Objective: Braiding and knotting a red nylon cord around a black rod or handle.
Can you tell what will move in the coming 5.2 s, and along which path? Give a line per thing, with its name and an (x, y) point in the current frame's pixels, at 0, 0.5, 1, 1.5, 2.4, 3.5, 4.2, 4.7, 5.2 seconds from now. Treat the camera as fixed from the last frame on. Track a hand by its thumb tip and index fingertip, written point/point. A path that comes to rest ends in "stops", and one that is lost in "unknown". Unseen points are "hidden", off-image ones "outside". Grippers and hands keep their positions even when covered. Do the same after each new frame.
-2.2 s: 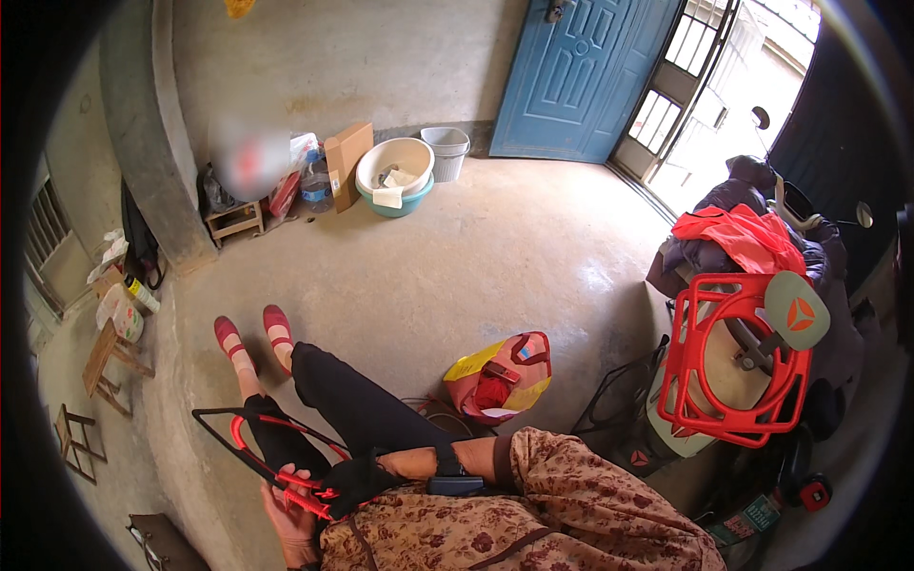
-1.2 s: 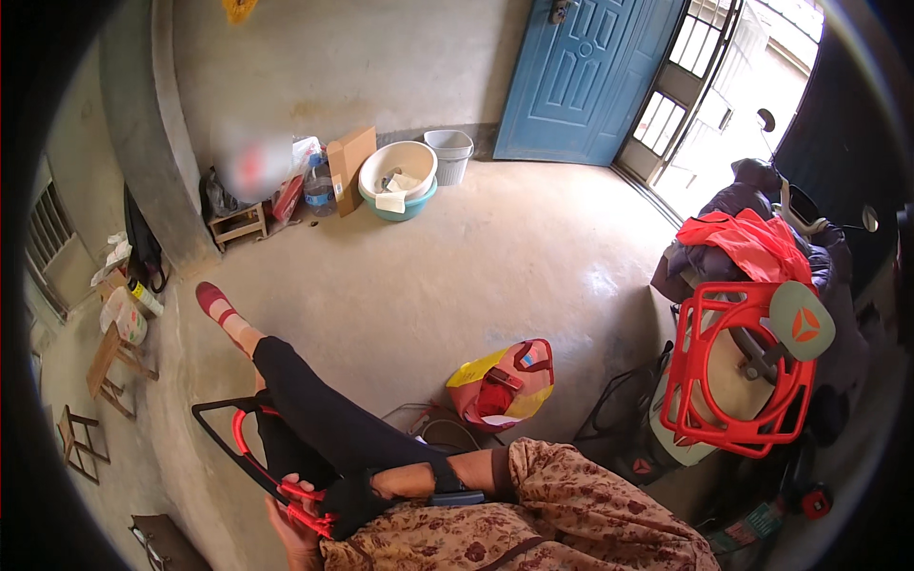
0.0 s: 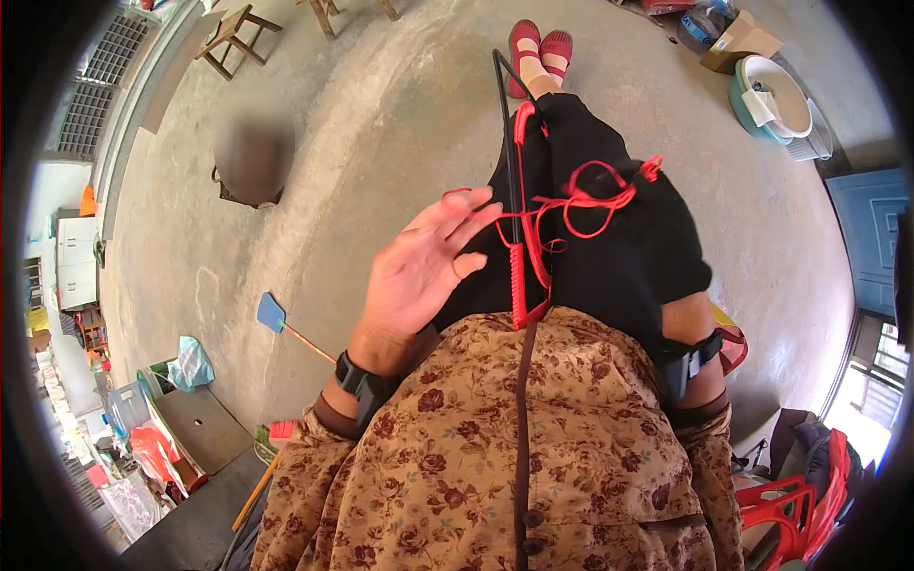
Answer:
black metal frame with red wrapping: (520, 200) (517, 201) (522, 208) (521, 232) (526, 203) (526, 203) (526, 203) (504, 207) (525, 210)
red nylon cord: (586, 204) (528, 236) (352, 239) (308, 261) (525, 238) (537, 267) (538, 266) (513, 282) (541, 295)
left hand: (430, 226)/(471, 205) (510, 258)/(515, 240) (239, 216)/(261, 194) (120, 265)/(126, 230) (495, 249)/(497, 243) (278, 262)/(327, 245) (394, 237)/(403, 225) (473, 257)/(473, 275) (312, 234)/(331, 208)
right hand: (636, 176)/(617, 171) (534, 259)/(528, 213) (583, 226)/(574, 168) (505, 212)/(500, 215) (551, 244)/(546, 234) (576, 298)/(555, 272) (542, 284)/(544, 273) (511, 323)/(521, 294) (760, 182)/(751, 166)

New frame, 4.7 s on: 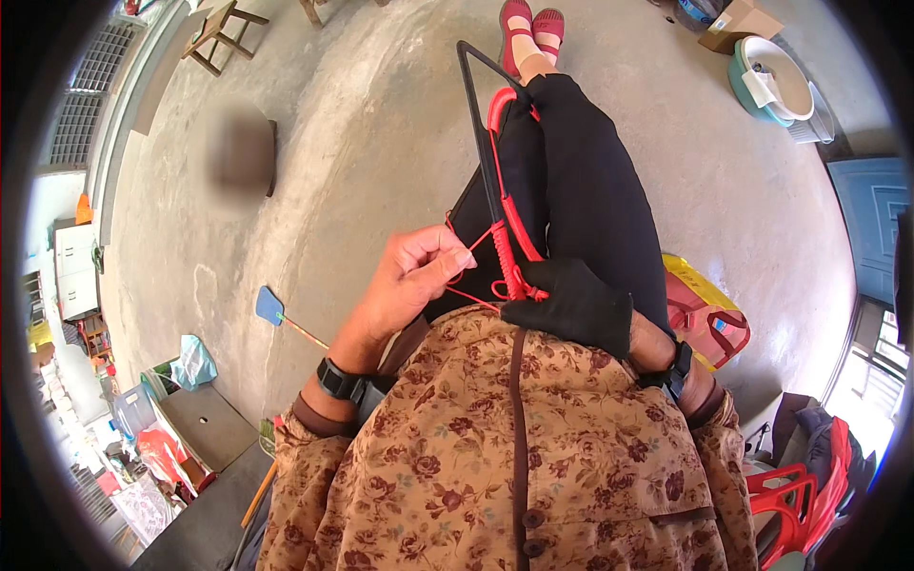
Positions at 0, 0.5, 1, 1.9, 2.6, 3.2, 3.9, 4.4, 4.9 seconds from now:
black metal frame with red wrapping: (496, 193) (515, 197) (515, 197) (562, 187) (572, 218) (558, 201) (519, 189) stops
red nylon cord: (507, 271) (535, 288) (570, 222) (650, 234) (563, 314) (567, 297) (540, 248) (521, 230) (530, 223)
left hand: (464, 247)/(465, 265) (292, 233)/(309, 206) (492, 212)/(501, 178) (573, 276)/(575, 270) (550, 277)/(541, 295) (550, 286)/(534, 297) (542, 227)/(530, 240) (488, 206)/(494, 203) (475, 221)/(484, 215)
right hand: (506, 313)/(516, 283) (764, 166)/(754, 148) (608, 215)/(595, 171) (697, 237)/(743, 107) (598, 302)/(624, 213) (588, 279)/(593, 249) (577, 219)/(585, 193) (543, 225)/(541, 217) (557, 216)/(552, 203)

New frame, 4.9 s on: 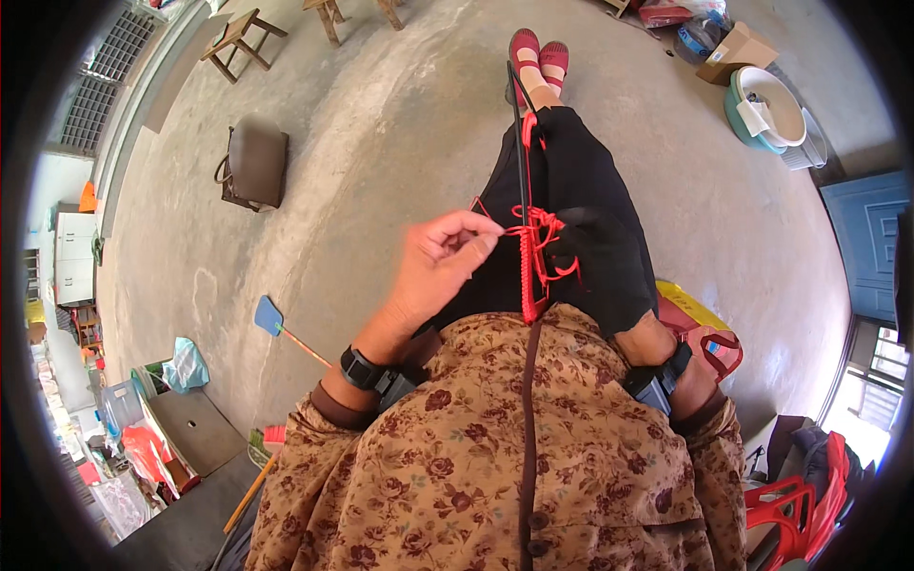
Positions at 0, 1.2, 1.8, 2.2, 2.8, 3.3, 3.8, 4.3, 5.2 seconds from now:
red nylon cord: (536, 240) (518, 240) (321, 184) (465, 255) (454, 198) (495, 213) (464, 269) (509, 207) (516, 228)
left hand: (485, 236)/(493, 231) (510, 230)/(512, 232) (62, 229)/(60, 174) (445, 202)/(470, 222) (379, 169)/(393, 175) (395, 162)/(407, 164) (441, 220)/(462, 256) (511, 233)/(493, 230) (486, 209)/(528, 221)
right hand: (560, 234)/(556, 223) (539, 239)/(539, 208) (488, 221)/(487, 204) (484, 198)/(482, 180) (622, 202)/(604, 229) (609, 272)/(599, 293) (541, 228)/(535, 213) (576, 236)/(574, 232) (531, 250)/(526, 234)

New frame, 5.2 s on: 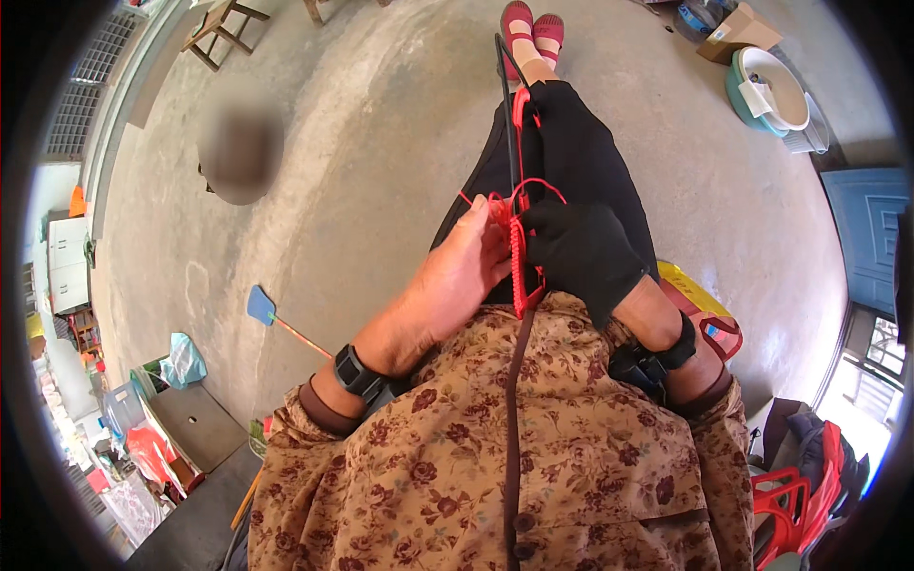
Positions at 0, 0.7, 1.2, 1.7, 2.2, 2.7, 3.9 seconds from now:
black metal frame with red wrapping: (514, 186) (514, 186) (514, 186) (511, 192) (508, 185) (503, 192) (497, 171)
red nylon cord: (511, 214) (632, 159) (570, 275) (514, 282) (502, 281) (499, 299) (487, 244)
left hand: (478, 195)/(523, 206) (433, 198)/(488, 259) (329, 196)/(393, 208) (362, 337)/(375, 354) (497, 209)/(518, 213) (493, 242)/(505, 245) (497, 250)/(496, 245)
right hand: (527, 237)/(522, 220) (647, 206)/(632, 183) (637, 261)/(616, 225) (569, 281)/(542, 264) (524, 324)/(515, 311) (520, 333)/(503, 311) (512, 251)/(517, 238)

